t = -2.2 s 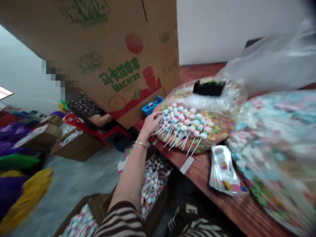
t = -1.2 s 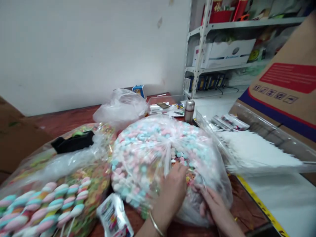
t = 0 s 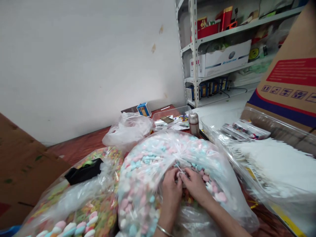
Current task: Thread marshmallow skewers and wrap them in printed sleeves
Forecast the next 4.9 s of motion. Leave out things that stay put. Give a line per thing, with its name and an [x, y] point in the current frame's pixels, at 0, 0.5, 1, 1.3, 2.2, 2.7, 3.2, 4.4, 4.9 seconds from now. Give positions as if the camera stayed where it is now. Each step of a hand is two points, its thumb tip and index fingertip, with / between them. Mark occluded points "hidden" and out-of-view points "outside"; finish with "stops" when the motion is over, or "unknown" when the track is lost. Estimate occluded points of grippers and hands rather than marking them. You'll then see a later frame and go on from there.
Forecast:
white skewer stick: [181, 170] [193, 187] [193, 188] [194, 189] [197, 199] [197, 202] [198, 204] [194, 202] [192, 196]
pink and white marshmallow: hidden [188, 187] [187, 186] [187, 187] [183, 186] [187, 187] [190, 192] [197, 203] [195, 199]
left hand: [179, 176]/[181, 171] [186, 183]/[188, 179] [191, 188]/[187, 181] [192, 190]/[189, 181] [185, 187]/[181, 180] [190, 188]/[185, 182] [193, 194]/[189, 188] [172, 204]/[174, 202] [177, 193]/[179, 189]
right hand: [182, 173]/[180, 176] [190, 189]/[187, 185] [193, 190]/[186, 186] [194, 191]/[187, 186] [209, 212]/[200, 201] [206, 218]/[193, 202] [203, 215]/[192, 212] [206, 210]/[206, 215] [204, 206]/[203, 210]

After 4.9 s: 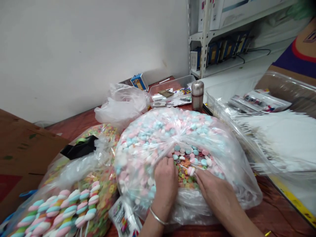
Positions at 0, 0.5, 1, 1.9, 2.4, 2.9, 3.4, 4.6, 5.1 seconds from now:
white skewer stick: [188, 169] [187, 170] [189, 169] [189, 170] [189, 171] [195, 158] [194, 158] [191, 159] [189, 167]
pink and white marshmallow: [191, 171] [190, 172] [192, 170] [191, 172] [188, 171] [195, 159] [194, 158] [189, 153] [195, 172]
blue and white marshmallow: hidden hidden hidden hidden hidden hidden hidden [187, 160] [178, 157]
green gummy ring: hidden hidden hidden [183, 167] [184, 169] [193, 155] [191, 155] [187, 149] [191, 169]
left hand: [173, 167]/[175, 163] [175, 167]/[177, 165] [173, 167]/[179, 167] [179, 165]/[180, 166] [183, 169]/[184, 166] [180, 161]/[185, 156] [173, 147]/[176, 145] [186, 160]/[186, 155] [179, 158]/[177, 154]
right hand: [200, 177]/[198, 180] [198, 178]/[196, 179] [204, 178]/[199, 179] [199, 177]/[198, 181] [199, 181]/[190, 178] [201, 162]/[200, 170] [199, 163]/[199, 171] [187, 164]/[186, 158] [201, 181]/[199, 188]

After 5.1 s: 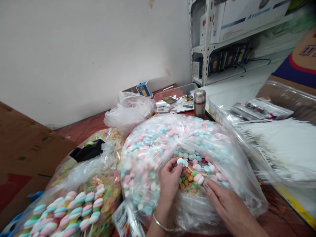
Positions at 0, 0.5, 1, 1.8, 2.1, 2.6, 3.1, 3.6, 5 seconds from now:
white skewer stick: [193, 172] [197, 176] [196, 178] [204, 176] [202, 184] [200, 185] [197, 186] [202, 180] [197, 192]
pink and white marshmallow: [199, 178] [202, 182] [199, 181] [207, 180] [205, 187] [204, 188] [200, 189] [205, 184] [200, 196]
blue and white marshmallow: [182, 162] [186, 164] [187, 168] [200, 171] [197, 179] [196, 181] [192, 181] [197, 175] [193, 187]
green gummy ring: [195, 174] [197, 177] [194, 176] [203, 176] [201, 183] [200, 184] [196, 185] [201, 179] [197, 191]
left hand: [183, 163]/[181, 159] [188, 167]/[185, 160] [188, 173]/[187, 166] [180, 171]/[185, 172] [177, 176]/[180, 179] [183, 180]/[184, 181] [182, 174]/[182, 177] [185, 179]/[187, 178] [185, 175]/[195, 181]
right hand: [205, 188]/[204, 195] [209, 189]/[205, 198] [205, 189]/[201, 197] [213, 186]/[215, 195] [213, 191]/[214, 202] [212, 194]/[214, 202] [210, 195]/[211, 205] [212, 191]/[213, 201] [209, 208]/[201, 207]

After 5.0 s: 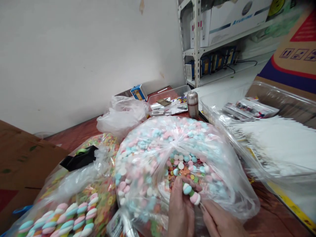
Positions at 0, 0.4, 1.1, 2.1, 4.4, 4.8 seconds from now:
white skewer stick: [193, 195] [187, 179] [180, 158] [184, 164] [186, 198] outside
pink and white marshmallow: [196, 198] [190, 182] [182, 160] [186, 166] [189, 204] outside
blue and white marshmallow: [188, 190] [198, 196] [177, 155] [181, 159] [182, 192] outside
blue and white marshmallow: hidden hidden hidden [180, 172] [175, 181] outside
green gummy ring: [192, 194] [186, 177] [180, 157] [184, 163] [185, 198] outside
left hand: [179, 178]/[189, 183] [189, 185]/[199, 187] [176, 175]/[178, 169] [184, 173]/[181, 167] [173, 179]/[177, 179] outside

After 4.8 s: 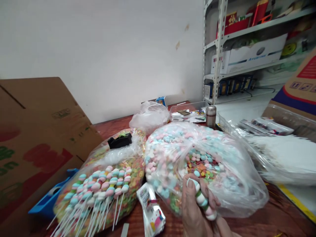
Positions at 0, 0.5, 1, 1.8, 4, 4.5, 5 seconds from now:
large clear bag of pastel marshmallows: [203, 168] [203, 168] [203, 168] [199, 167] [196, 158] [192, 158] [196, 162]
white skewer stick: [205, 206] [192, 221] hidden hidden hidden hidden hidden
pink and white marshmallow: [211, 214] [197, 232] hidden hidden hidden hidden hidden
blue and white marshmallow: [201, 199] [190, 216] hidden hidden hidden hidden hidden
blue and white marshmallow: [193, 186] [180, 196] hidden hidden hidden hidden hidden
left hand: [189, 180]/[199, 184] [179, 209]/[180, 189] [110, 174]/[111, 171] [180, 165]/[174, 153] [178, 165]/[175, 149] [206, 163]/[207, 152] [202, 168]/[203, 156]

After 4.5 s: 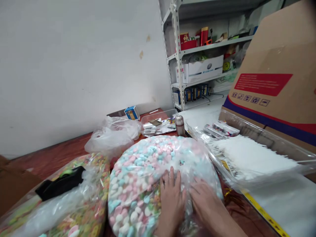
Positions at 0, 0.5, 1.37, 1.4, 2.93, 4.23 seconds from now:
large clear bag of pastel marshmallows: [165, 184] [171, 188] [183, 181] [182, 181] [155, 187] [152, 175]
left hand: [180, 187]/[180, 172] [176, 198]/[176, 181] [189, 194]/[185, 183] [189, 193]/[186, 184] unknown
right hand: [186, 195]/[183, 185] [191, 192]/[183, 184] [187, 203]/[178, 195] [187, 204]/[178, 195] outside/[240, 227] [234, 226]/[237, 205]

